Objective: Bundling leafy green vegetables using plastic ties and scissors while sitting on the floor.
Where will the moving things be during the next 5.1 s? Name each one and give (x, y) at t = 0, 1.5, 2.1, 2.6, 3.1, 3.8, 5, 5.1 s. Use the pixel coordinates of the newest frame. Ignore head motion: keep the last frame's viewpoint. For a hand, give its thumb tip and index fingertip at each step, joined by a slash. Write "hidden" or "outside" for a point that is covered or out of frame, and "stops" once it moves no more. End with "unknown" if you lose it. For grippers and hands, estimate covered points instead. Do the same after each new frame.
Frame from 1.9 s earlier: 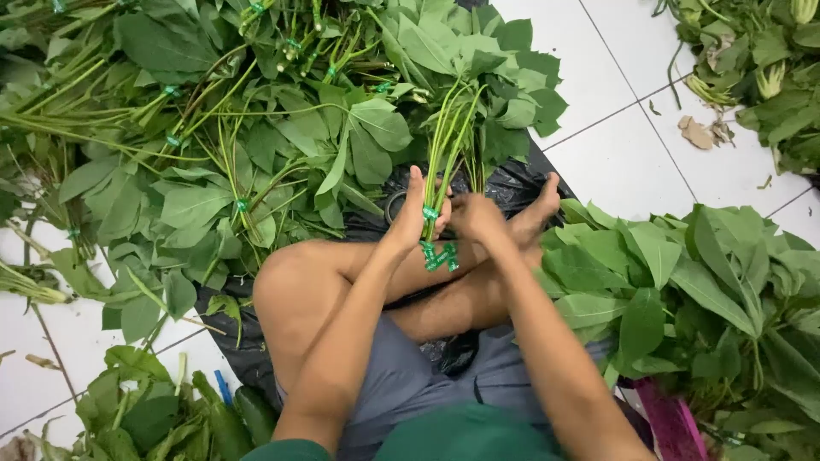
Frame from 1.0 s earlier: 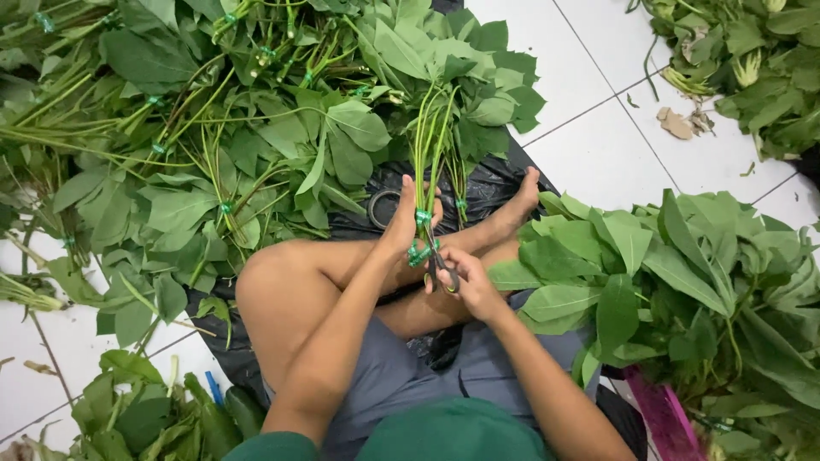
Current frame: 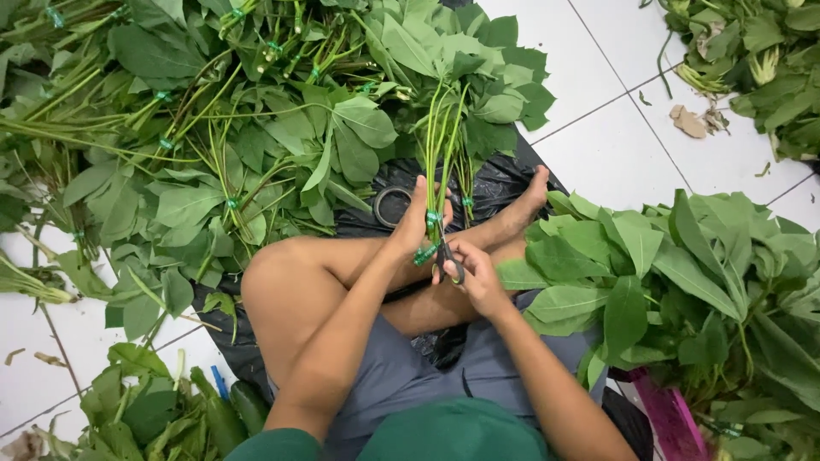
bunch of cassava leaves: (443, 102) (436, 104) (415, 105) (408, 101) (410, 100) (388, 108) (382, 108) (381, 108)
small black-handled scissors: (445, 251) (479, 217) stops
green plastic tie: (433, 218) (467, 217) (484, 210) (478, 209) (478, 210) (471, 201) (469, 202) (470, 208)
left hand: (413, 178)/(449, 196) (456, 212)/(454, 183) (473, 211)/(464, 186) (474, 207)/(466, 198) (475, 213)/(458, 208) (463, 198)/(450, 187) (447, 186)/(447, 185) (447, 186)/(446, 187)
right hand: (446, 259)/(441, 258) (474, 230)/(474, 228) (486, 219)/(491, 214) (479, 220)/(484, 213) (477, 218)/(479, 219) (458, 224)/(462, 211) (478, 228)/(481, 196) (484, 230)/(474, 204)

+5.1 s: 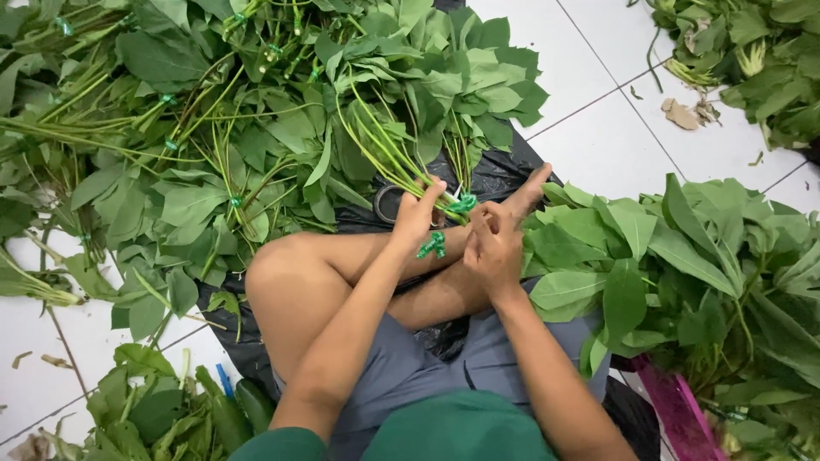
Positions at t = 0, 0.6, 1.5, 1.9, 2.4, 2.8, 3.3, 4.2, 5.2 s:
bunch of cassava leaves: (374, 110) (378, 111) (380, 113) (384, 112) (391, 108) (407, 107) (411, 109) (447, 107) (514, 170)
green plastic tie: (463, 204) (464, 237) (469, 202) (467, 203) (447, 223) (430, 235) (432, 237) hidden hidden
left hand: (441, 184)/(441, 186) (445, 183)/(450, 191) (448, 199)/(425, 199) (450, 204)/(424, 203) (431, 220)/(425, 221) (412, 230)/(403, 231) (411, 230)/(403, 233) (472, 225)/(452, 225) (500, 176)/(568, 161)
right hand: (479, 225)/(467, 200) (463, 266)/(468, 241) (477, 228)/(475, 205) (471, 231)/(471, 207) (464, 232)/(460, 224) (439, 253)/(443, 240) (451, 256)/(452, 253) (448, 197)/(444, 194) (577, 325)/(614, 305)

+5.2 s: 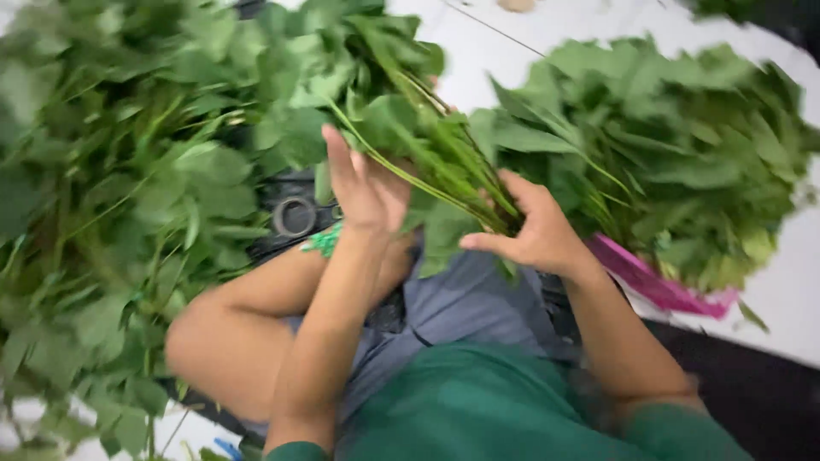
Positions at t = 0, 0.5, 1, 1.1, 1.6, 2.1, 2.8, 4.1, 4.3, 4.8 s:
bunch of cassava leaves: (404, 128) (544, 107) (601, 134) stops
bunch of cassava leaves with brownish stems: (314, 96) (314, 96) (314, 96) (314, 96) (314, 96) (314, 96) (304, 96) (310, 91) (307, 85) (249, 92)
left hand: (329, 138)/(385, 98) (662, 120)/(668, 101) (795, 165)/(736, 151) (773, 177)/(733, 136) (778, 206)/(811, 153) (644, 168)/(670, 118) (338, 204)/(331, 200) (334, 197)/(327, 195) (317, 168)/(317, 178) (305, 150)/(312, 138)
right hand: (458, 239)/(483, 207) (647, 205)/(688, 162) (705, 237)/(729, 217) (704, 239)/(726, 231) (705, 254)/(718, 252) (696, 240)/(728, 221) (354, 169)/(357, 167) (353, 137)/(359, 140) (346, 141)/(350, 141) (336, 180)/(347, 174)

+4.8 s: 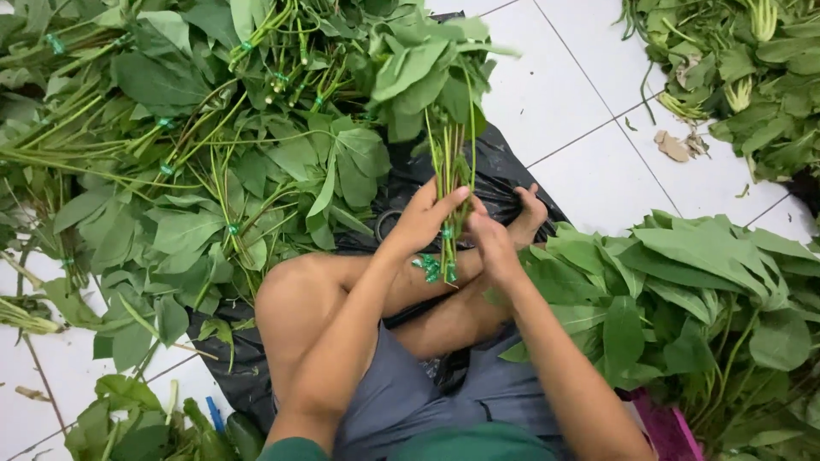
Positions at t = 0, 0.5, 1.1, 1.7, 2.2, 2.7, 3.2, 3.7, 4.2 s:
bunch of cassava leaves with brownish stems: (442, 115) (411, 105) (428, 117) (432, 118) (442, 129) (442, 138) (444, 139) (450, 141) (451, 145)
small black-handled scissors: (446, 213) (446, 213) (448, 216) (459, 212) (468, 280) (452, 276) (448, 274) (453, 270) hidden
left hand: (471, 191)/(475, 181) (416, 158)/(424, 161) (404, 159)/(438, 183) (431, 184)/(439, 157) (434, 190)/(443, 165) (437, 197)/(445, 176) (441, 199)/(449, 176) (445, 201)/(456, 176) (455, 204)/(456, 186)
right hand: (466, 219)/(474, 217) (442, 235)/(454, 216) (453, 236)/(466, 220) (453, 231)/(472, 226) (474, 297)/(465, 284) (457, 288)/(454, 281) (444, 291)/(448, 277) (447, 282)/(457, 267) (468, 256)/(459, 240)

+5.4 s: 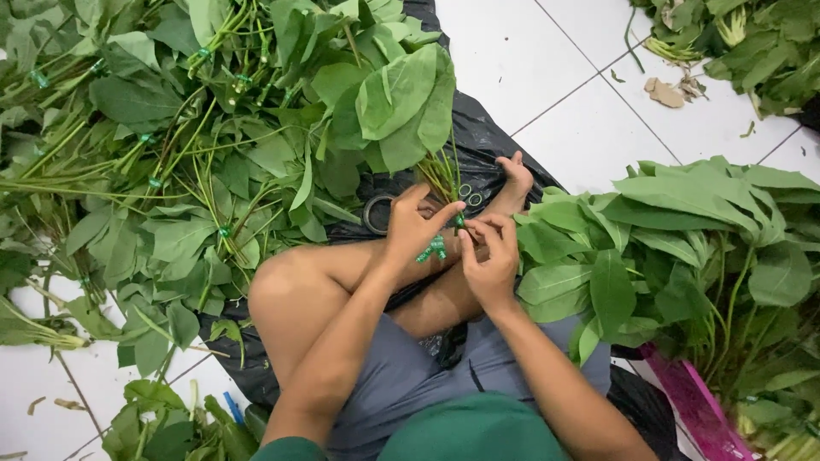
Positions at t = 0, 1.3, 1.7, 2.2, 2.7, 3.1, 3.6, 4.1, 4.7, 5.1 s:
bunch of cassava leaves with brownish stems: (410, 134) (422, 139) (430, 141) (440, 143) (447, 146) (445, 148) (447, 150) (447, 152) (452, 162) (453, 162)
left hand: (462, 203)/(440, 209) (468, 212)/(438, 186) (472, 214)/(440, 188) (468, 217)/(440, 185) (460, 217)/(459, 200) (456, 213)/(456, 200) (454, 215)/(454, 202) (453, 215)/(452, 205) (452, 222)/(454, 215) (453, 220)/(456, 213)
right hand: (461, 230)/(465, 223) (465, 228)/(465, 228) (461, 229)/(462, 231) (467, 229)/(467, 233) (473, 232)/(467, 234) (464, 241)/(462, 231) (465, 245)/(462, 238) stops

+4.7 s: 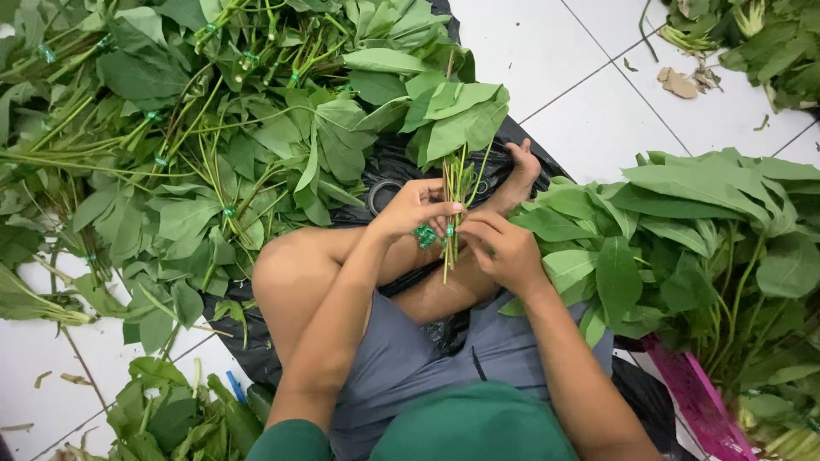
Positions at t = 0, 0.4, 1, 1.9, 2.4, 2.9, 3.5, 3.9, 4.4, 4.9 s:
bunch of cassava leaves with brownish stems: (456, 146) (457, 146) (424, 125) (403, 126) (412, 125) (435, 120) (468, 122) (443, 134) (481, 131) (437, 112)
left hand: (456, 208)/(458, 201) (457, 206)/(460, 200) (438, 181)/(442, 170) (415, 185)/(415, 167) (424, 187)/(423, 171) (450, 180)/(443, 159) (455, 185)/(459, 166) (437, 177)/(436, 170) (483, 203)/(473, 179) (489, 187)/(465, 154)
right hand: (466, 228)/(459, 228) (467, 228)/(461, 223) (486, 214)/(480, 211) (425, 236)/(425, 228) (444, 213)/(435, 221) (465, 208)/(455, 207) (489, 221)/(483, 220) (461, 229)/(466, 245) (510, 217)/(505, 225) (729, 272)/(695, 270)

